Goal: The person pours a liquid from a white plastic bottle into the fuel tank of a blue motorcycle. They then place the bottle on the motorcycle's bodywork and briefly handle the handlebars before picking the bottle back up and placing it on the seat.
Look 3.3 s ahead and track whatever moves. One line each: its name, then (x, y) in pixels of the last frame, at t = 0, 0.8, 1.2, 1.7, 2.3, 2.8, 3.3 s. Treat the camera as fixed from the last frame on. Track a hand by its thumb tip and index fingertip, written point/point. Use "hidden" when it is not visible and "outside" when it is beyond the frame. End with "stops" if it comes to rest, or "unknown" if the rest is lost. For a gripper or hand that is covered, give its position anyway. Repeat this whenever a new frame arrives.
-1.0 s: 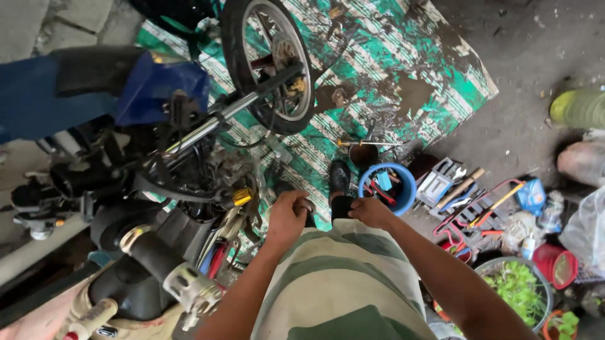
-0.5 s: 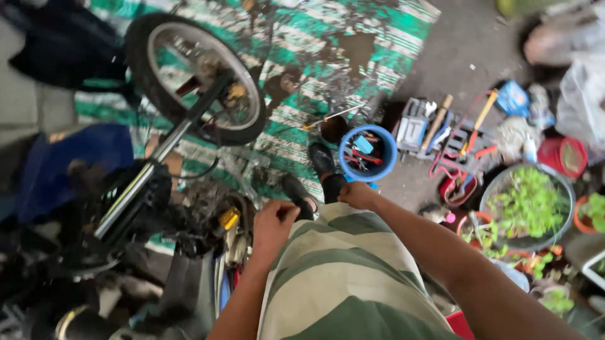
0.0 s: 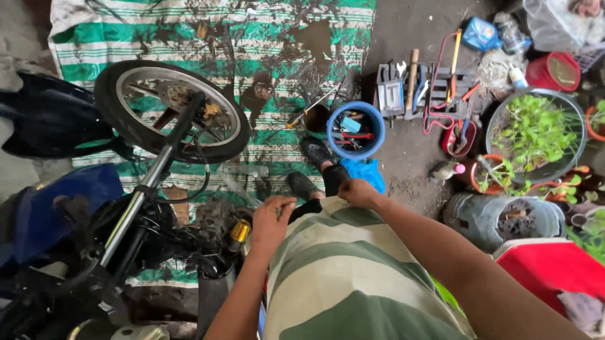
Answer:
left hand: (290, 202)/(294, 200) (288, 216)/(291, 214) (298, 216)/(296, 209) (301, 216)/(300, 209) (317, 214)/(316, 209) (355, 179)/(353, 178) (431, 140)/(432, 140)
right hand: (338, 195)/(339, 194) (336, 200)/(336, 195) (335, 201)/(335, 198) (335, 200)/(337, 198) (389, 173)/(389, 169) (437, 150)/(432, 155) (428, 105)/(429, 113)

